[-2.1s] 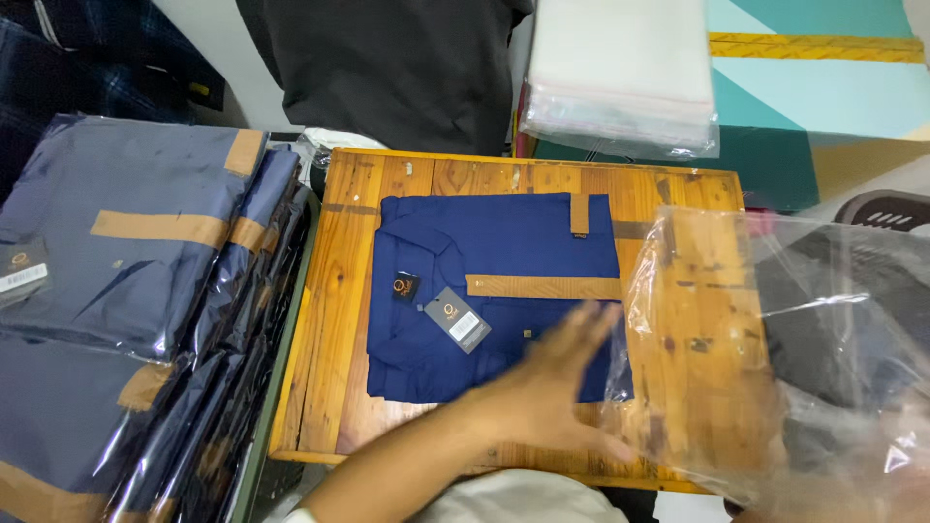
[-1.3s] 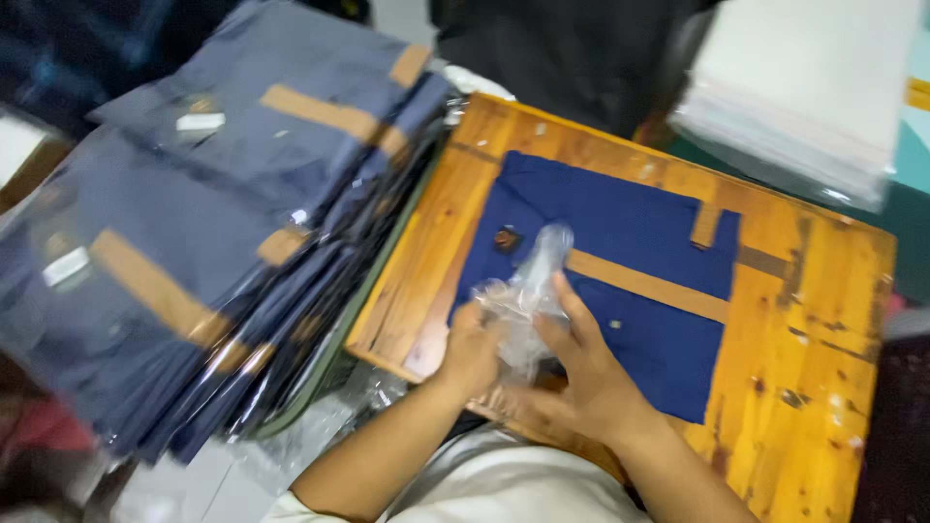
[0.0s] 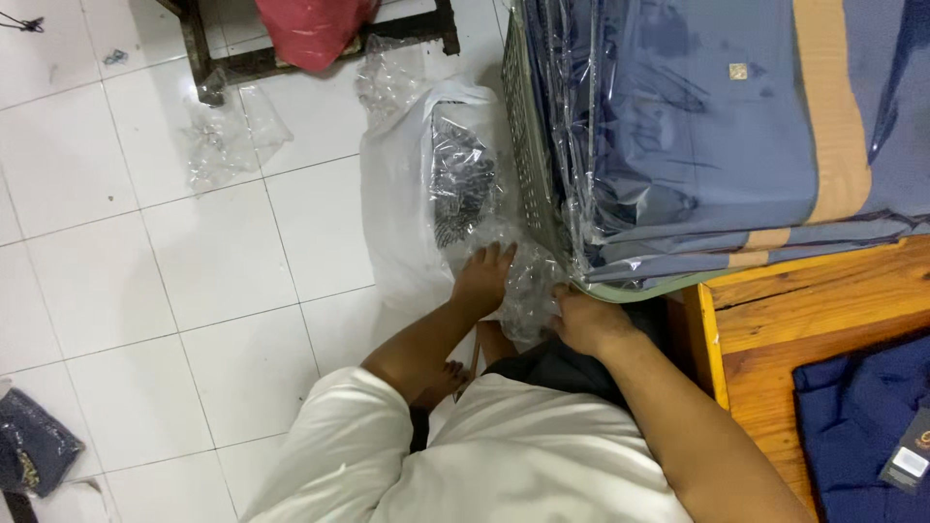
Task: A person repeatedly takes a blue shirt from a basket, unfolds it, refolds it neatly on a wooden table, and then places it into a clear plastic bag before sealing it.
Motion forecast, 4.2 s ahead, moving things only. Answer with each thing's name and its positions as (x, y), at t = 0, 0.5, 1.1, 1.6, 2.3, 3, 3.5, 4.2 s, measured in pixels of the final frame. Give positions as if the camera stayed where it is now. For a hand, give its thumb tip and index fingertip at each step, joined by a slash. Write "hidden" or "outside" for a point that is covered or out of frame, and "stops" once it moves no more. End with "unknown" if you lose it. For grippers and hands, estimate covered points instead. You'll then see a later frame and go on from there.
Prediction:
blue shirt with tan trim: (875, 433) (875, 433) (875, 433) (620, 258) (626, 261) (615, 252) (615, 259) (629, 256)
clear plastic bag: (526, 283) (513, 291) (394, 377) hidden hidden hidden hidden hidden
left hand: (501, 279)/(514, 246) (495, 274)/(488, 261) (425, 421)/(424, 423) (522, 294)/(482, 248) (560, 263)/(535, 226) (691, 327)/(666, 255) (612, 269)/(588, 215) (714, 318)/(749, 254)
right hand: (552, 316)/(556, 291) (544, 318)/(549, 294) (558, 333)/(552, 306) (604, 335)/(647, 278) (613, 322)/(648, 280) (690, 211)/(652, 206) (675, 229)/(668, 235) (746, 236)/(716, 227)

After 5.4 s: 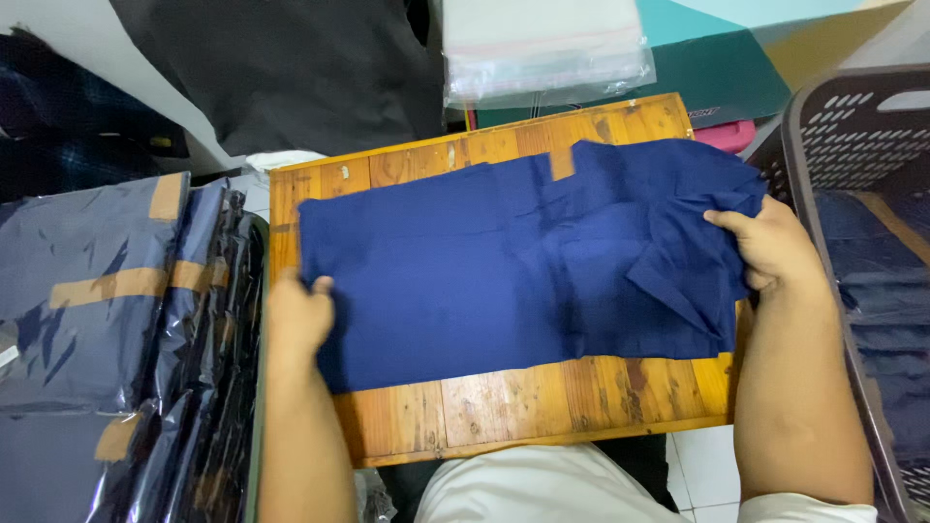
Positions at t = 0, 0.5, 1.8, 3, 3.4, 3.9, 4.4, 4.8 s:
blue shirt with tan trim: (530, 264) (509, 271) (520, 271) (501, 276) (487, 274) (472, 278) (481, 266) (505, 272)
left hand: (326, 280)/(308, 271) (350, 278)/(290, 253) (490, 293)/(482, 255) (411, 259)/(409, 252) (379, 257)/(386, 248) (295, 253)/(295, 243) (316, 266)/(307, 245) (355, 281)/(338, 246)
right hand: (704, 215)/(714, 188) (693, 205)/(707, 174) (617, 281)/(630, 238) (429, 222)/(446, 227) (398, 241)/(444, 217) (393, 241)/(404, 191) (428, 214)/(442, 145) (497, 228)/(514, 165)

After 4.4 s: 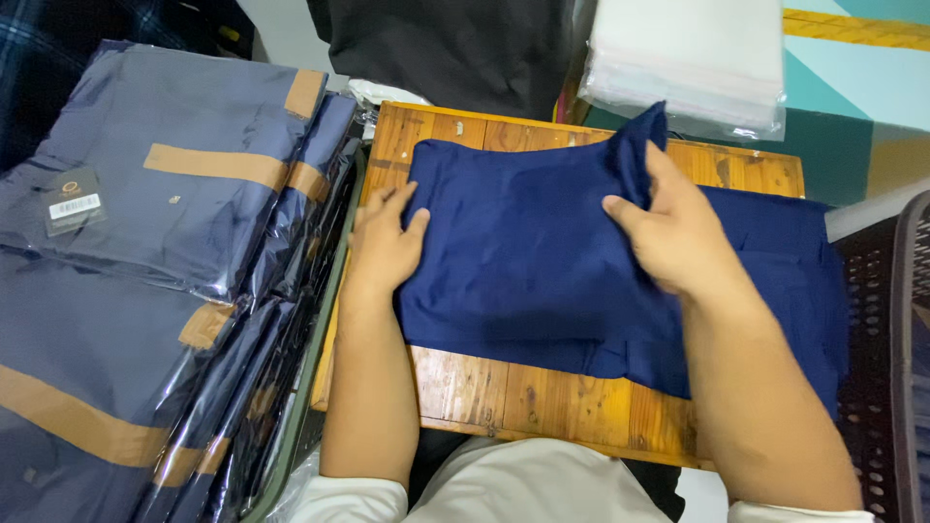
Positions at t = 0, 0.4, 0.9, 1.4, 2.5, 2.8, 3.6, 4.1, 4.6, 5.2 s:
blue shirt with tan trim: (610, 264) (625, 277) (630, 280) (643, 281) stops
left hand: (424, 213)/(414, 189) (460, 240)/(447, 199) (424, 256)/(404, 239) (462, 242)/(436, 201) (611, 187)/(599, 179) (659, 197)/(631, 191) (666, 177)/(669, 170) (686, 176)/(684, 173) (626, 151)/(633, 148) (446, 162)/(451, 160)
right hand: (596, 197)/(623, 134) (639, 232)/(669, 176) (652, 256)/(677, 181) (660, 262)/(696, 218) (669, 339)/(692, 305) (668, 308)/(692, 291) (690, 304)/(682, 283) (701, 310)/(696, 294) (695, 316)/(694, 301) (490, 370)/(478, 343)

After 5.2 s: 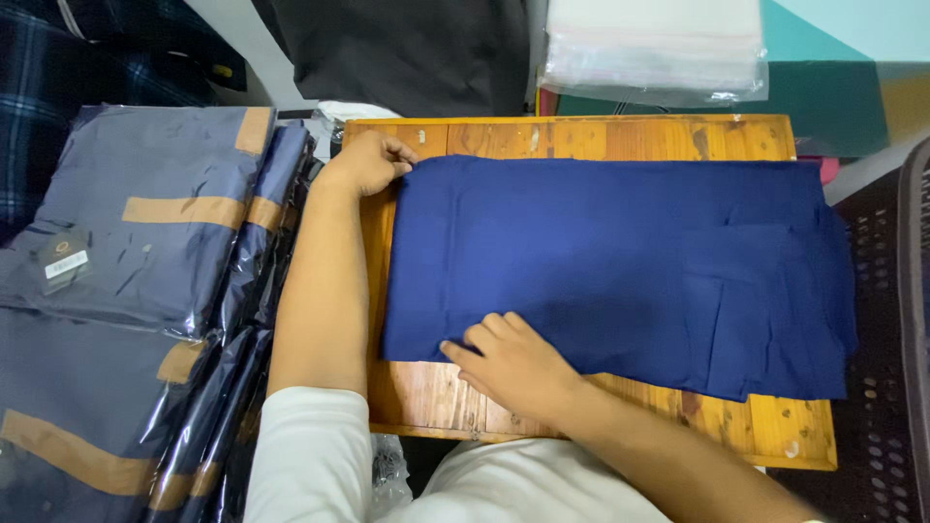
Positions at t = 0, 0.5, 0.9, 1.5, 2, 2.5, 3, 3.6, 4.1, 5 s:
blue shirt with tan trim: (613, 272) (614, 272) (605, 264) (596, 263) (587, 263) (608, 268) (609, 268) (625, 268) stops
left hand: (414, 169)/(419, 166) (416, 174)/(419, 166) (416, 168)/(422, 163) (392, 138)/(396, 121) (450, 217)/(431, 176) (440, 244)/(424, 205) (444, 275)/(436, 241) (608, 354)/(607, 350) (603, 363)/(606, 362) (603, 365)/(603, 359)
right hand: (462, 373)/(449, 347) (432, 362)/(411, 343) (398, 356)/(387, 341) (390, 364)/(379, 345) (484, 288)/(505, 233) (549, 266)/(577, 218) (643, 283)/(649, 237) (666, 380)/(676, 327) (655, 369)/(648, 356) (673, 352)/(675, 361)

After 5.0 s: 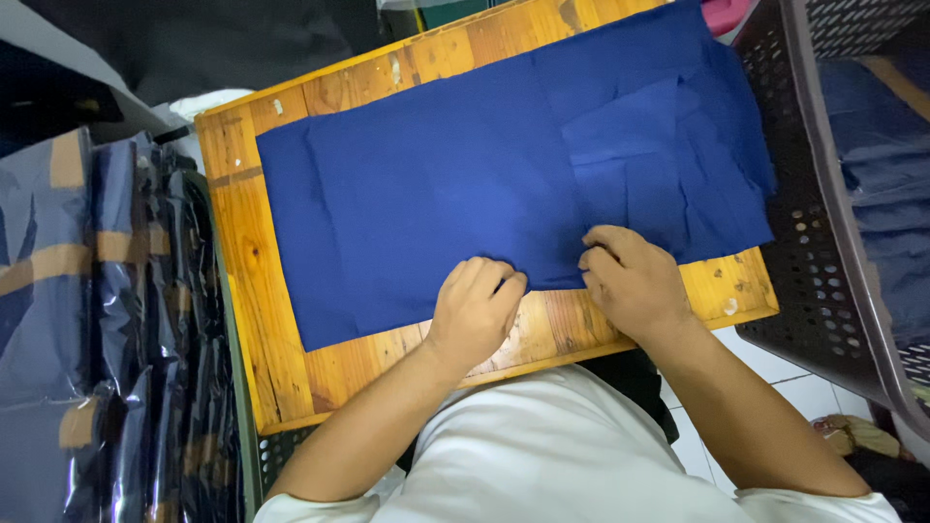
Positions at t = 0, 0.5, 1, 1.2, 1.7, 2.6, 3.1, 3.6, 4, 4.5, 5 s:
blue shirt with tan trim: (516, 182) (516, 182) (512, 181) (509, 183) (509, 185) (499, 186) (516, 182) (470, 202) (382, 242) (434, 201) (487, 177)
left hand: (520, 286)/(522, 279) (506, 279)/(511, 268) (538, 281)/(546, 236) (534, 282)/(552, 238) (537, 285)/(543, 260) (515, 292)/(530, 265) (305, 230)/(288, 232) (245, 243)/(248, 239) (139, 274)/(135, 246) (267, 144)/(245, 124) (487, 54)/(458, 34)
right hand: (591, 248)/(594, 257) (585, 251)/(573, 231) (588, 274)/(581, 264) (582, 278)/(588, 273) (470, 186)/(479, 123) (455, 151)/(469, 108) (454, 152)/(470, 108) (421, 172)/(439, 127) (349, 216)/(358, 165) (377, 168)/(369, 133) (563, 88)/(516, 75)

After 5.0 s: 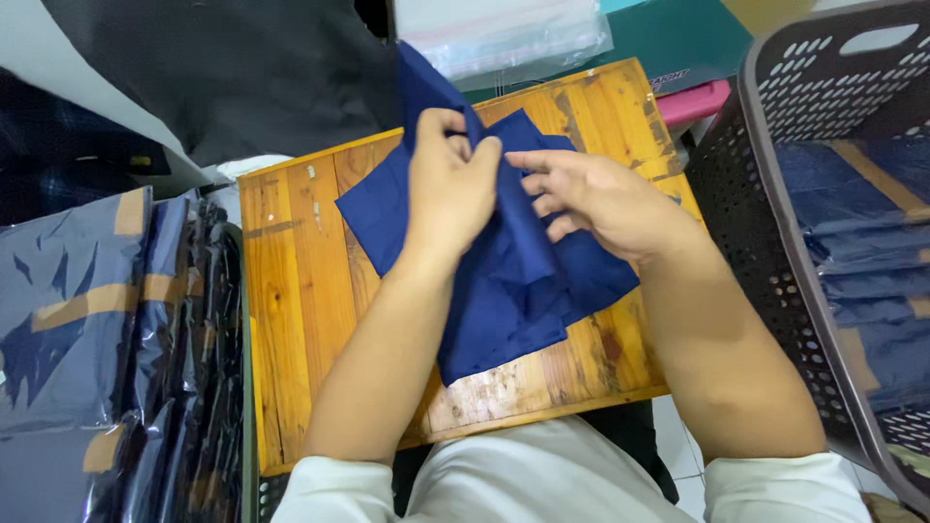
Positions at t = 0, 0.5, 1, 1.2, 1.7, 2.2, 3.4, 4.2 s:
blue shirt with tan trim: (487, 240) (500, 238) (501, 254) (498, 254) (496, 259) (494, 260) (491, 250) (509, 278)
left hand: (488, 141)/(466, 125) (542, 210)/(519, 186) (454, 257)/(415, 218) (423, 253)/(384, 224) (396, 273)/(381, 238) (408, 276)/(385, 252) (470, 256)/(447, 213) (440, 306)/(414, 293)
right hand: (547, 173)/(512, 159) (599, 216)/(585, 190) (607, 235)/(595, 219) (592, 206)/(594, 231) (574, 217)/(578, 186) (538, 176)/(546, 156) (490, 244)/(503, 197) (523, 274)/(548, 227)

